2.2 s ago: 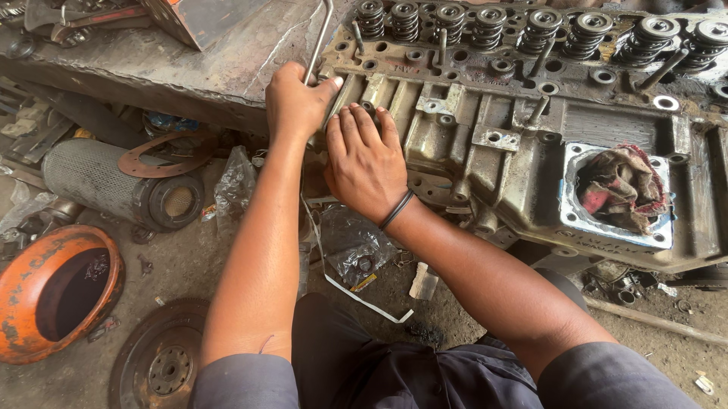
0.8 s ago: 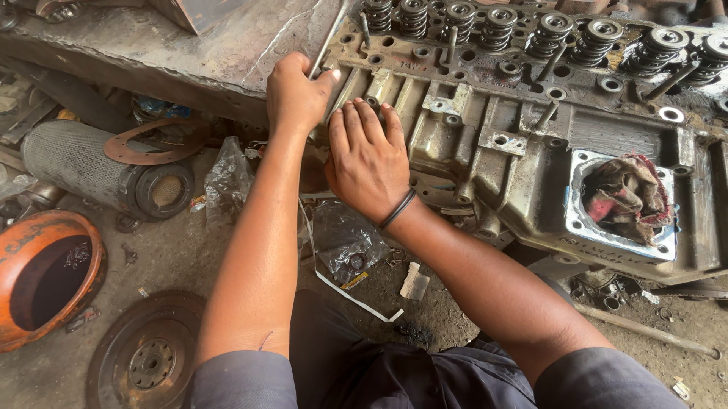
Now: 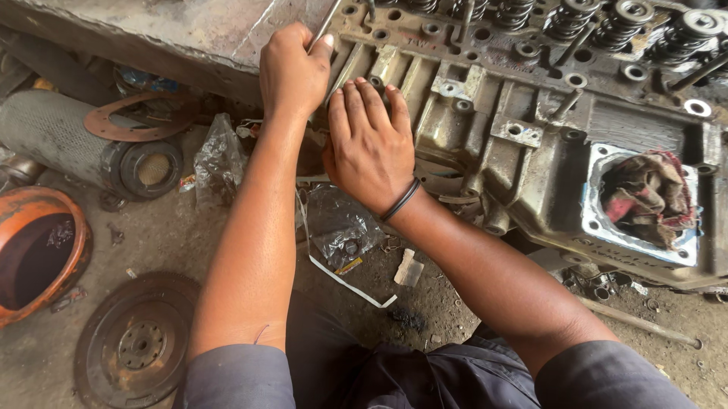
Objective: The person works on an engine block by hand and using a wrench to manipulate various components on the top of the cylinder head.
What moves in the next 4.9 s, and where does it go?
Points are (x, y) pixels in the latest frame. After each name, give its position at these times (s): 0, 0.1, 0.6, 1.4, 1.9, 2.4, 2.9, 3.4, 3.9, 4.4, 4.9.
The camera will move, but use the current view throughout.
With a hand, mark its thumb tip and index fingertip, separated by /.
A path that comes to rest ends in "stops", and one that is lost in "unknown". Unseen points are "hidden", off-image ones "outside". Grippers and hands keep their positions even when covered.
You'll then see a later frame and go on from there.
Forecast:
L-shaped metal wrench: (325, 25) (328, 32) (318, 28) (339, 16) (339, 14) (327, 10) (316, 9) (323, 13) (326, 17) (321, 16) (320, 10)

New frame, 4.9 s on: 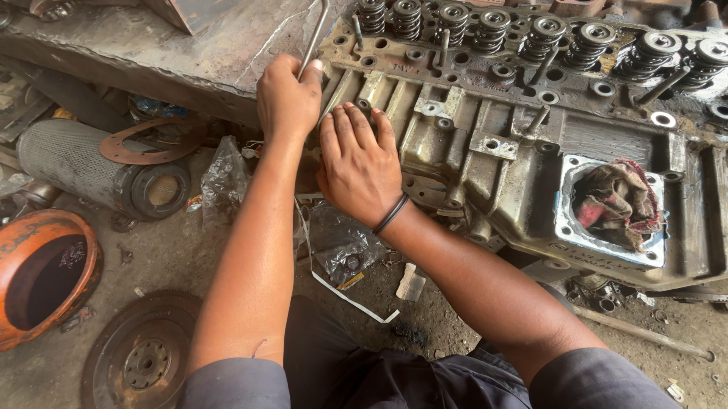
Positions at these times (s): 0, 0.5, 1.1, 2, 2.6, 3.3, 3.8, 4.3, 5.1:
L-shaped metal wrench: (313, 43) (315, 48) (317, 48) (309, 47) (314, 48) outside outside outside (307, 168)
left hand: (322, 65)/(308, 80) (323, 69)/(308, 83) (325, 69)/(311, 82) (316, 68)/(308, 84) (316, 67)/(307, 88) outside outside outside (317, 189)/(318, 178)
right hand: (326, 159)/(332, 111) (324, 160)/(331, 111) (325, 158)/(331, 111) (324, 160)/(331, 112) (326, 160)/(331, 112) (330, 157)/(331, 113) (327, 173)/(318, 129) (330, 150)/(336, 105) (331, 203)/(325, 171)

